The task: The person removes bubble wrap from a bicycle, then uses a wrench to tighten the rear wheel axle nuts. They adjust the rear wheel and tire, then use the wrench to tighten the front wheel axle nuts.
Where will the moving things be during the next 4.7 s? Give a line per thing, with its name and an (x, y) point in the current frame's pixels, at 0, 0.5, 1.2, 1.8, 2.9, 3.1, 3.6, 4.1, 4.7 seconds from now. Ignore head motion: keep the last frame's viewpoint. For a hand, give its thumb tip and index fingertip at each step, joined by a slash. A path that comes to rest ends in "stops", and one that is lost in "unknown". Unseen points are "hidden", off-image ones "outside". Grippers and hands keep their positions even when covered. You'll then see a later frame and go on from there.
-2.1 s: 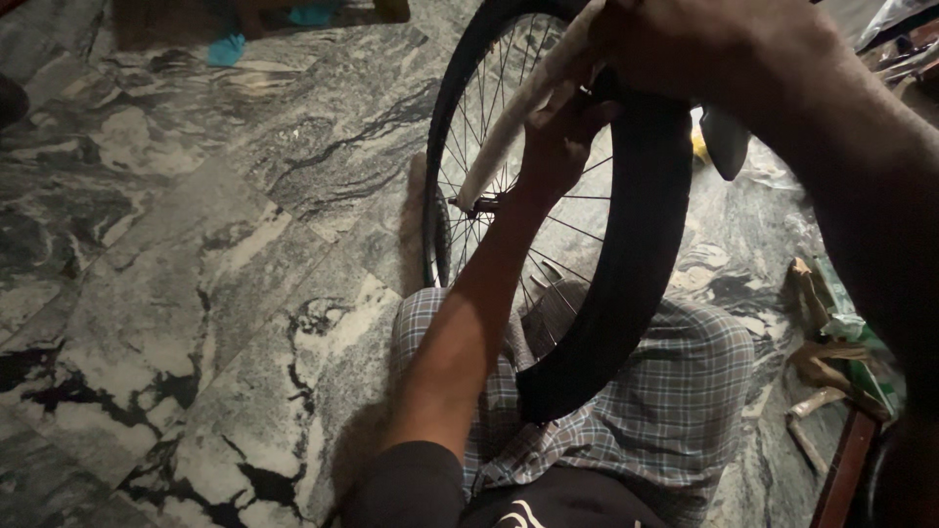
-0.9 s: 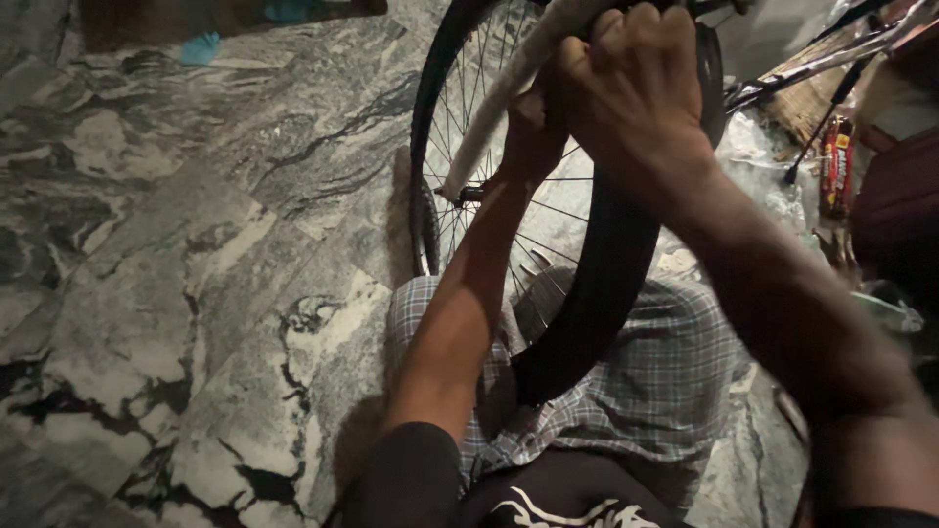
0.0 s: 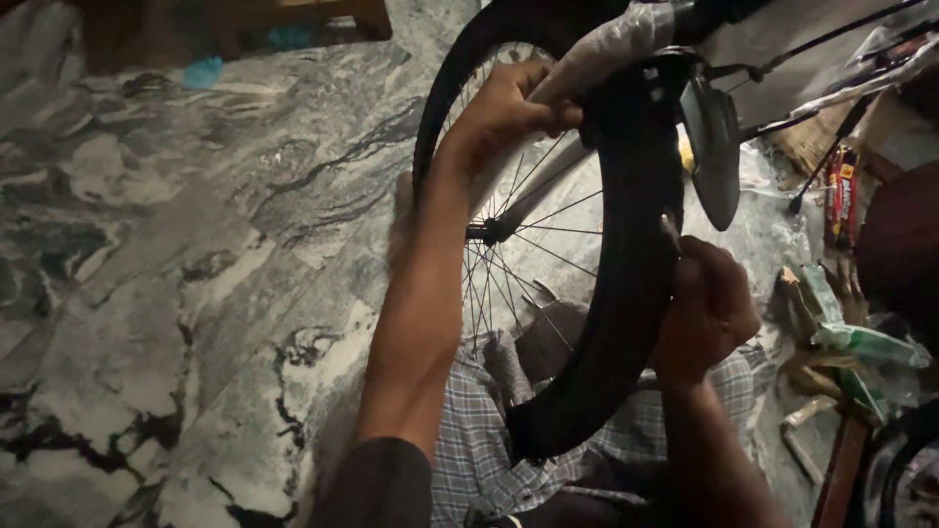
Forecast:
bicycle front wheel with fork: (543, 227) (551, 225) (565, 228) (538, 233) (555, 232) (552, 239) (477, 212) (469, 214) (453, 215)
small steel wrench: (671, 233) (664, 231) (635, 256) hidden hidden hidden hidden hidden hidden
left hand: (577, 127)/(565, 99) (571, 124)/(559, 105) (550, 131)/(552, 106) (555, 124)/(544, 103) (644, 385)/(606, 308) (619, 388)/(586, 296) (381, 280)/(337, 229) (349, 284)/(288, 257) (574, 148)/(562, 123)
right hand: (689, 262)/(693, 247) (674, 261)/(665, 242) (651, 262)/(633, 252) (627, 260)/(615, 251) (624, 90)/(606, 81) (619, 87)/(602, 78) (589, 112)/(575, 98) (560, 150)/(575, 117) (595, 145)/(586, 140)

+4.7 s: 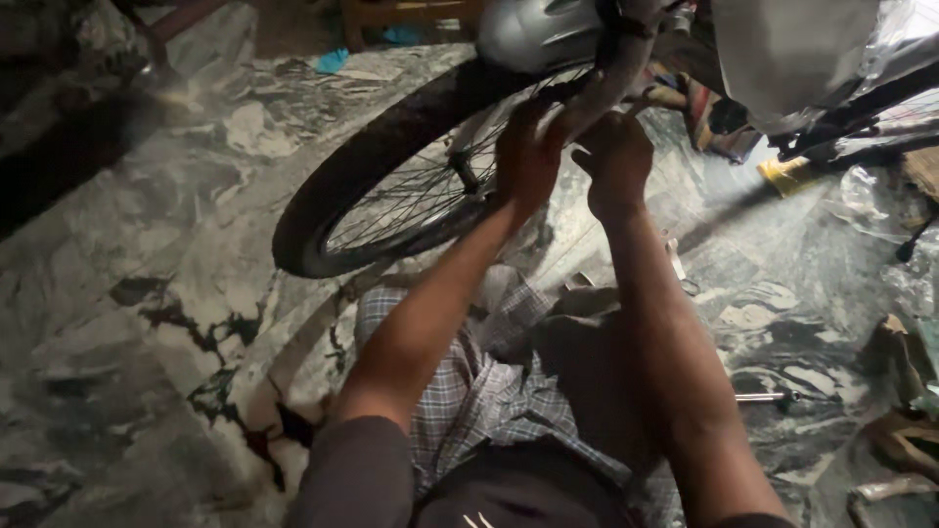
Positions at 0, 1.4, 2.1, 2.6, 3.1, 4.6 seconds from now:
small steel wrench: hidden (633, 126) (584, 157) (608, 127) (584, 133) (584, 118)
left hand: (566, 120)/(559, 97) (574, 120)/(574, 98) (548, 109)/(549, 101) (519, 105)/(536, 108) (554, 116)/(560, 113) (549, 108)/(567, 97)
right hand: (598, 125)/(592, 120) (626, 152)/(612, 147) (596, 180)/(589, 169) (619, 142)/(599, 142) (591, 131)/(570, 147) (578, 123)/(576, 120)

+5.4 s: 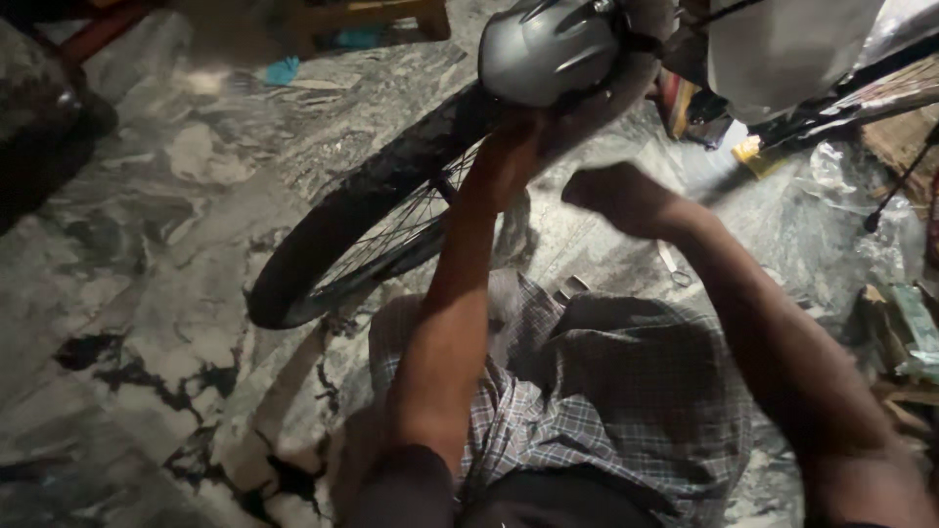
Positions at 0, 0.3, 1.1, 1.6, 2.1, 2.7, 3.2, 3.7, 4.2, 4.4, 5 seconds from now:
small steel wrench: hidden hidden (591, 133) (590, 128) (565, 141) (647, 135) (650, 123) (620, 133) (587, 128) (586, 128) (566, 139)
left hand: (525, 126)/(543, 100) (528, 134)/(533, 133) (529, 128)/(543, 106) (529, 127)/(540, 96) (533, 128)/(541, 113) (590, 126)/(583, 110) (578, 132)/(578, 120) (550, 124)/(553, 99) (555, 94)/(565, 83) (561, 99)/(568, 86) (550, 103)/(558, 102)
right hand: (576, 191)/(568, 189) (574, 190)/(568, 190) (599, 141)/(610, 130) (601, 139)/(608, 134) (563, 159)/(549, 170) (615, 149)/(622, 154) (639, 139)/(634, 146) (628, 158)/(619, 149) (588, 135)/(596, 129) (582, 138)/(595, 133) (571, 141)/(559, 170)

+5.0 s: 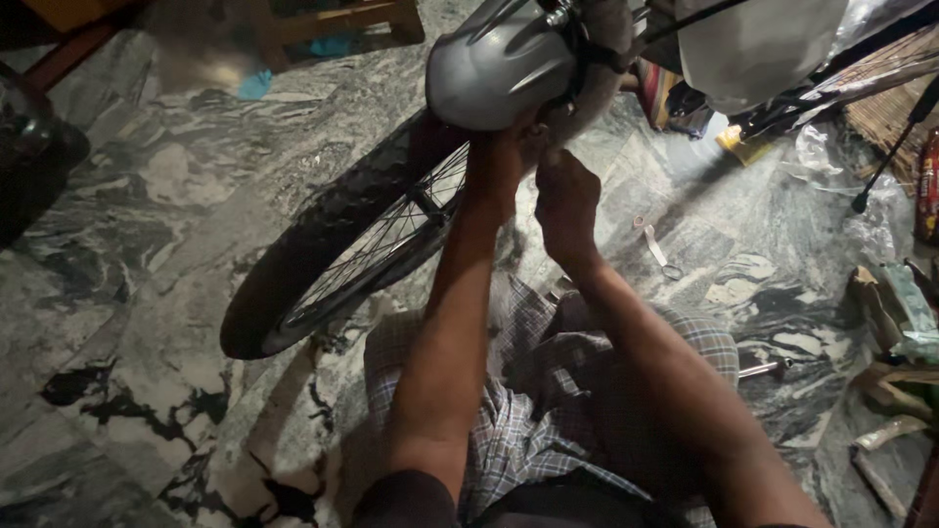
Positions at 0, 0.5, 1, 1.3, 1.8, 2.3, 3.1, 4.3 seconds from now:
bicycle front wheel with fork: (408, 205) (411, 189) (413, 195) (411, 199) (412, 199) (411, 198) (408, 204) (377, 177)
small steel wrench: (544, 145) (548, 140) (563, 135) (568, 134) (564, 135) (564, 134) (556, 136) hidden
left hand: (528, 107)/(537, 105) (524, 98)/(536, 92) (523, 102)/(535, 86) (522, 105)/(530, 85) (526, 98)/(541, 85) (529, 99)/(539, 84) (527, 102)/(533, 89) (517, 110)/(512, 89)
right hand: (550, 148)/(540, 177) (560, 148)/(541, 163) (571, 152)/(577, 150) (572, 146)/(576, 139) (570, 146)/(573, 139) (570, 143)/(575, 137) (561, 144)/(573, 152) (715, 188)/(696, 189)

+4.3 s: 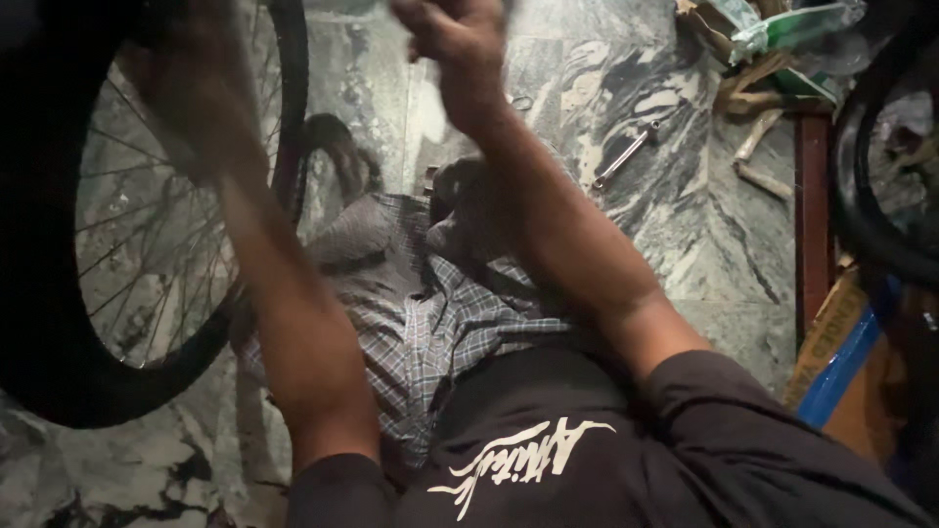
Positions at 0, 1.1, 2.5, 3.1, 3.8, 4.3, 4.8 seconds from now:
bicycle front wheel with fork: (139, 198) (174, 178) (174, 178) (174, 178) (174, 178) (174, 178) (140, 208)
small steel wrench: hidden (518, 106) hidden hidden (452, 239) hidden hidden
left hand: (206, 38)/(190, 17) (383, 162)/(360, 137) (380, 236)/(379, 248) (454, 256)/(456, 259) (458, 250)/(455, 254) (417, 209)/(422, 213) (172, 190)/(187, 183)
right hand: outside/(403, 13) (489, 108)/(472, 94) (444, 168)/(441, 169) (457, 246)/(451, 248) (503, 149)/(508, 133) (575, 259)/(565, 254) (540, 257)/(538, 243)

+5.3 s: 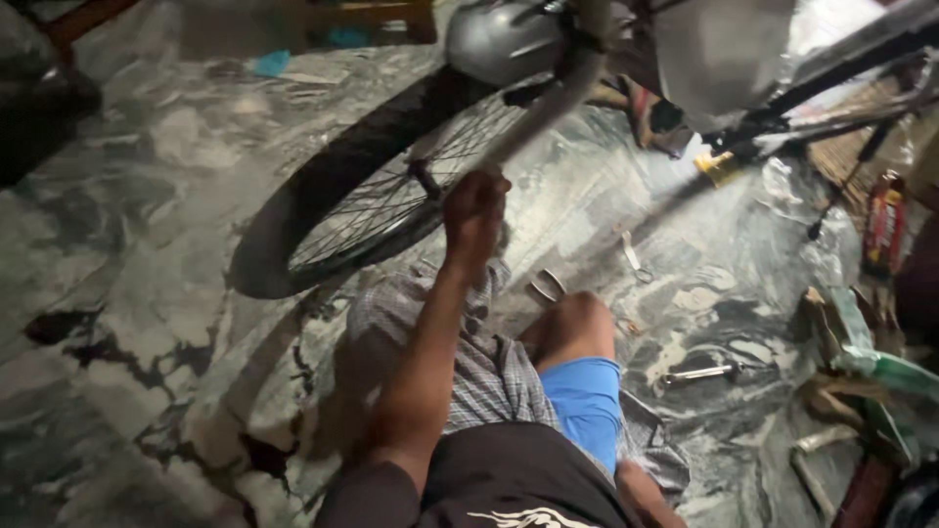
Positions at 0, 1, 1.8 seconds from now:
left hand: (503, 188)/(501, 193) (496, 201)/(502, 208) (475, 198)/(476, 201)
right hand: (610, 467)/(608, 455) (619, 441)/(618, 422) (626, 422)/(629, 421)

